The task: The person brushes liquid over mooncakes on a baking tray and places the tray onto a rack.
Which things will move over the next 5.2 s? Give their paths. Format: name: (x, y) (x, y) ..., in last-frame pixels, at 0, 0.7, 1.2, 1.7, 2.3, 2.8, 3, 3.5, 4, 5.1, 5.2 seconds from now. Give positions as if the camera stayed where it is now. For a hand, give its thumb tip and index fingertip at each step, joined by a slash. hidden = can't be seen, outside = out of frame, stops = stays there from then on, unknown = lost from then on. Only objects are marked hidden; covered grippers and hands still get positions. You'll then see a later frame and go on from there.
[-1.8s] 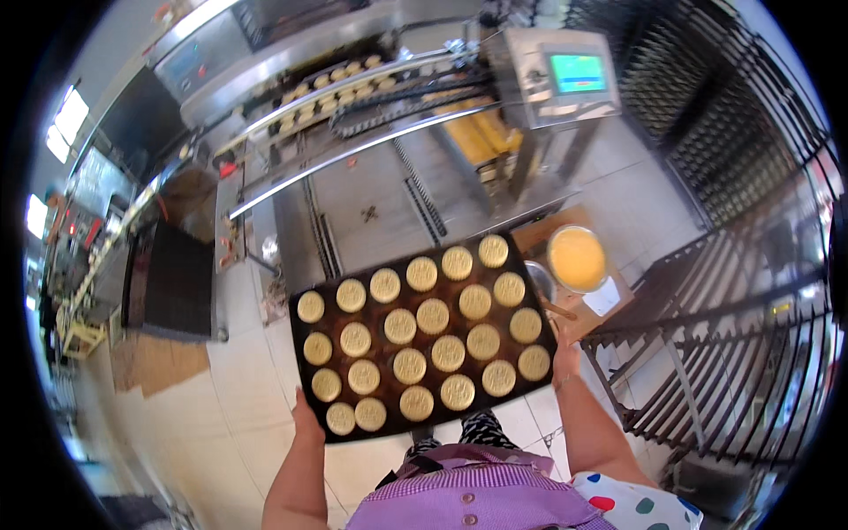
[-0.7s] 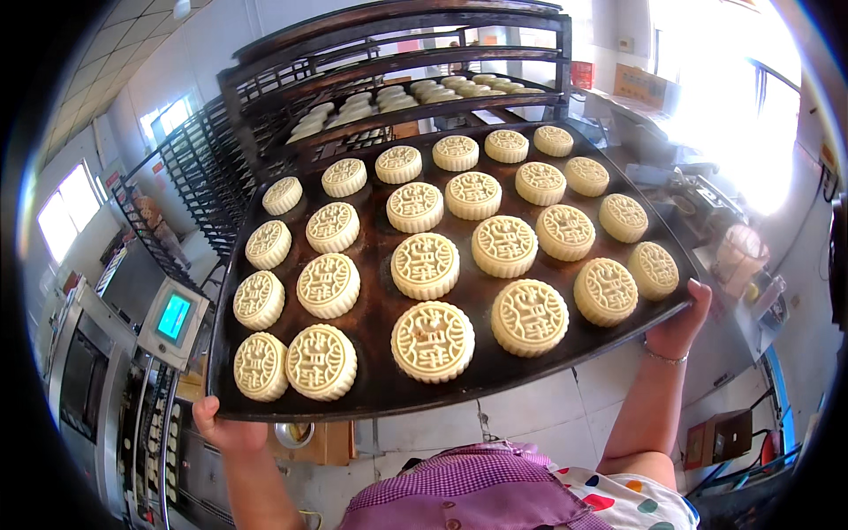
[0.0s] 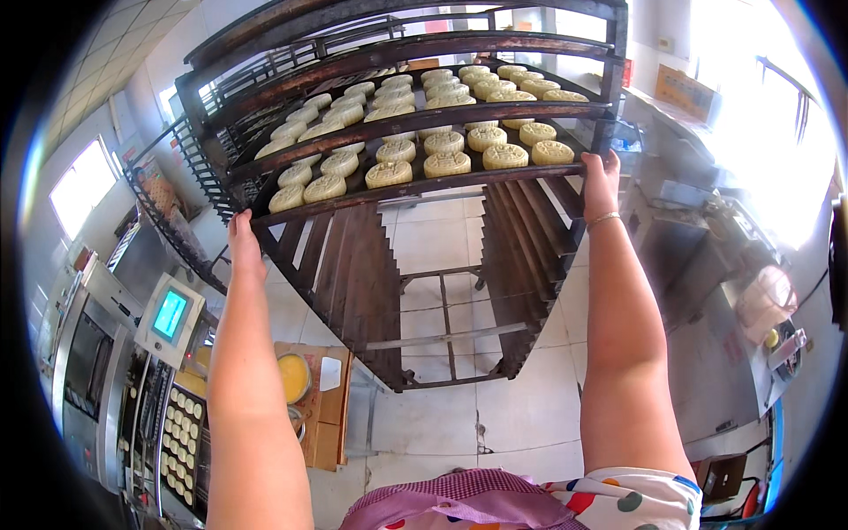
black baking tray of mooncakes: (417, 162) (456, 123) stops
left hand: (246, 211)/(246, 211) (332, 394)/(318, 376) outside outside outside unknown
right hand: (589, 153)/(605, 148) (610, 171)/(622, 163) outside outside outside outside outside outside/(158, 527) unknown

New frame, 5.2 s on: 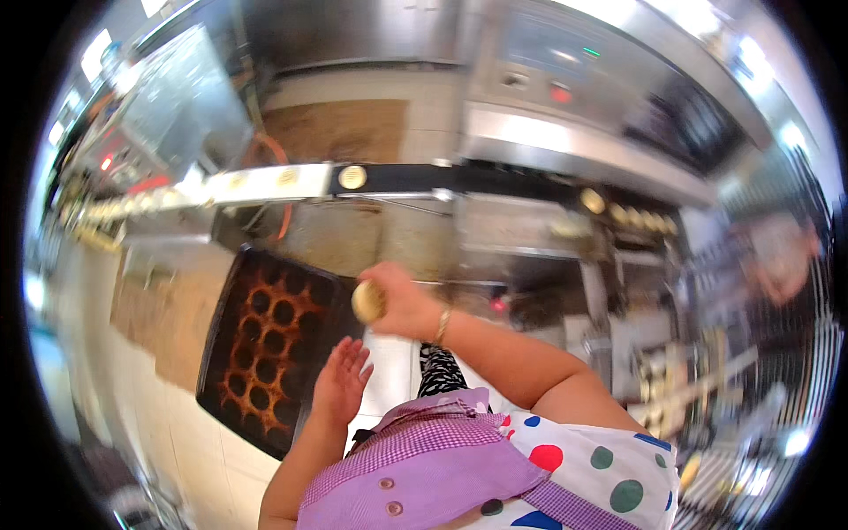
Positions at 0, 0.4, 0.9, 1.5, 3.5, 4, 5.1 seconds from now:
wooden pastry brush: (665, 492) (665, 492) (665, 492) (665, 492) (710, 509) (722, 510) (702, 516)
round patterned mooncake: (368, 302) (469, 502) outside outside (682, 520) (712, 499) (758, 462)
left hand: (333, 354)/(349, 345) (446, 478)/(480, 477) outside (638, 525)/(641, 528) (677, 514)/(683, 507) (711, 490)/(712, 489) (718, 494)/(729, 483)
right hand: (374, 322)/(365, 281) (479, 507)/(494, 475) outside outside/(657, 527) (701, 512)/(704, 502) (720, 509)/(723, 503) (700, 516)/(701, 511)

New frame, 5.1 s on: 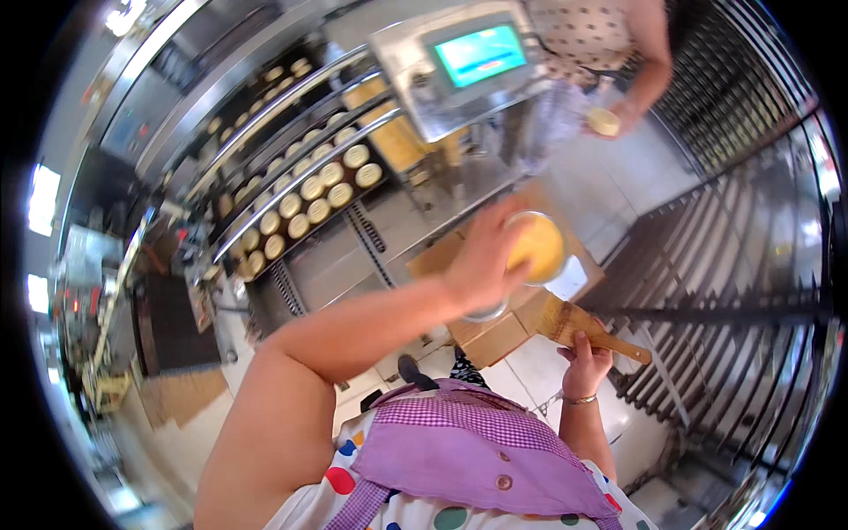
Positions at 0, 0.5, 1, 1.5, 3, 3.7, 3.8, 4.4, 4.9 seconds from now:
black baking tray of mooncakes: (298, 192) (298, 192) (298, 192) (298, 192) (298, 192) (298, 192) (298, 192) (298, 192) (336, 263)
wooden pastry brush: (587, 331) (510, 293) (483, 297) (489, 306) (490, 304) (501, 309) (501, 308) (511, 309) (523, 313)
left hand: (527, 262)/(529, 221) (354, 402)/(350, 397) (345, 399)/(340, 394) (340, 383)/(338, 382) (346, 384)/(343, 383) (356, 388)/(355, 387) (360, 387)/(359, 386) (345, 330)/(339, 324) (346, 330)/(345, 333)
right hand: (584, 331)/(592, 319) (494, 302)/(496, 294) (461, 314)/(467, 296) (472, 324)/(480, 307) (476, 322)/(483, 305) (480, 327)/(486, 315) (482, 324)/(488, 315) (488, 323)/(497, 310) (498, 321)/(504, 311)

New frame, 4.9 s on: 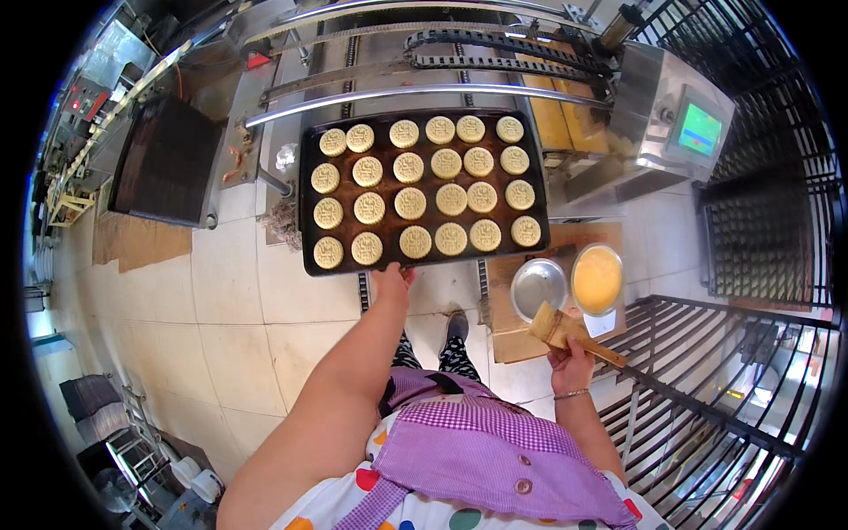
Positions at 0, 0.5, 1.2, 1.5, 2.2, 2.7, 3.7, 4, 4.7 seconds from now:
black baking tray of mooncakes: (424, 188) (422, 263) (432, 267) stops
wooden pastry brush: (572, 335) (586, 321) (579, 341) (578, 341) (605, 358) (611, 347) (602, 347) (612, 347) (613, 335)
round patterned mooncake: (333, 142) (333, 142) (341, 215) (333, 215) stops
round patterned mooncake: (482, 197) (482, 197) (482, 197) (482, 197) (484, 280) (489, 279) stops
round patterned mooncake: (470, 129) (470, 129) (470, 129) (470, 129) (470, 129) (470, 129) (483, 201) stops
round patterned mooncake: (485, 235) (485, 235) (485, 235) (485, 235) (485, 235) (485, 235) (485, 235) (485, 235) (480, 320)
left hand: (395, 262)/(387, 263) (394, 352)/(389, 358) (337, 232)/(348, 201) (340, 225)/(331, 194) (501, 293)/(488, 261) (497, 291)/(504, 265) (491, 211)/(491, 182) (499, 274)/(503, 248) (504, 337)/(504, 304)
right hand: (572, 337)/(577, 330) (588, 323)/(594, 315) (580, 343)/(589, 335) (581, 343)/(590, 335) (607, 360)/(613, 353) (614, 347)/(619, 340) (604, 348)/(610, 342) (613, 345)/(618, 340) (615, 334)/(620, 327)

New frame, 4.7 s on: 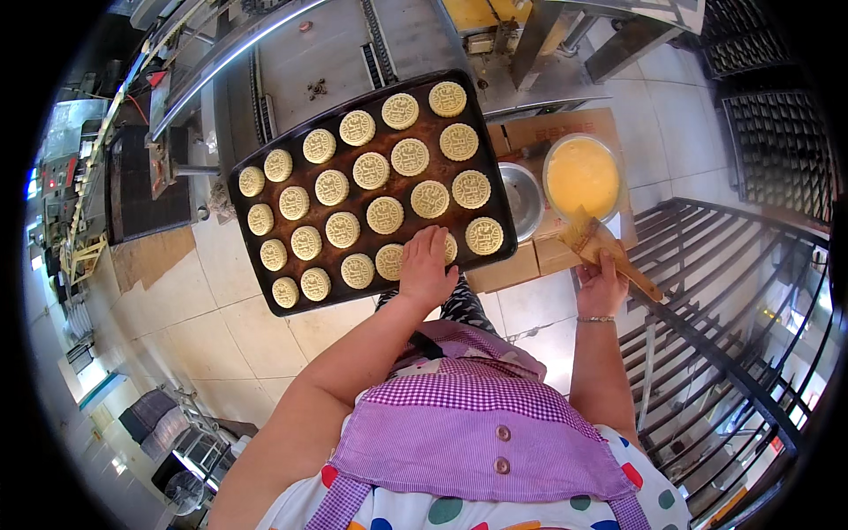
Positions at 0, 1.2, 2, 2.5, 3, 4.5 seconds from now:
wooden pastry brush: (607, 253) (589, 223) (372, 129) (302, 160) (373, 159) (556, 161)
left hand: (454, 268)/(443, 229) (345, 300)/(344, 298) (329, 329)/(329, 325) (313, 339)/(314, 334) (309, 347)/(308, 340) (290, 203)/(278, 199)
right hand: (607, 252)/(617, 241) (580, 230)/(591, 222) (359, 142)/(369, 118) (296, 168)/(299, 146) (356, 175)/(373, 170) (539, 163)/(554, 144)

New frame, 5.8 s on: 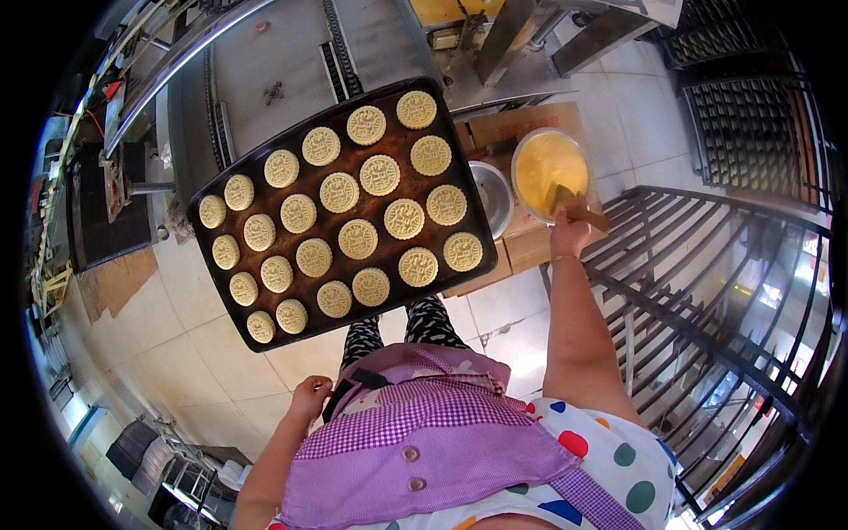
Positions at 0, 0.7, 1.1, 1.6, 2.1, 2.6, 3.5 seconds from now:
wooden pastry brush: (576, 209) (373, 257) (454, 214) (418, 210) (320, 317) (395, 288) (241, 303)
left hand: (329, 386)/(326, 380) (312, 392)/(305, 380) (293, 406)/(287, 397) (289, 405)/(284, 397) (286, 395)/(280, 386) (290, 392)/(284, 382) (298, 412)/(293, 405)
right hand: (561, 209)/(577, 195) (355, 268)/(372, 232) (433, 220)/(447, 197) (400, 221)/(420, 202) (309, 328)/(310, 308) (381, 296)/(389, 273) (242, 319)/(246, 304)

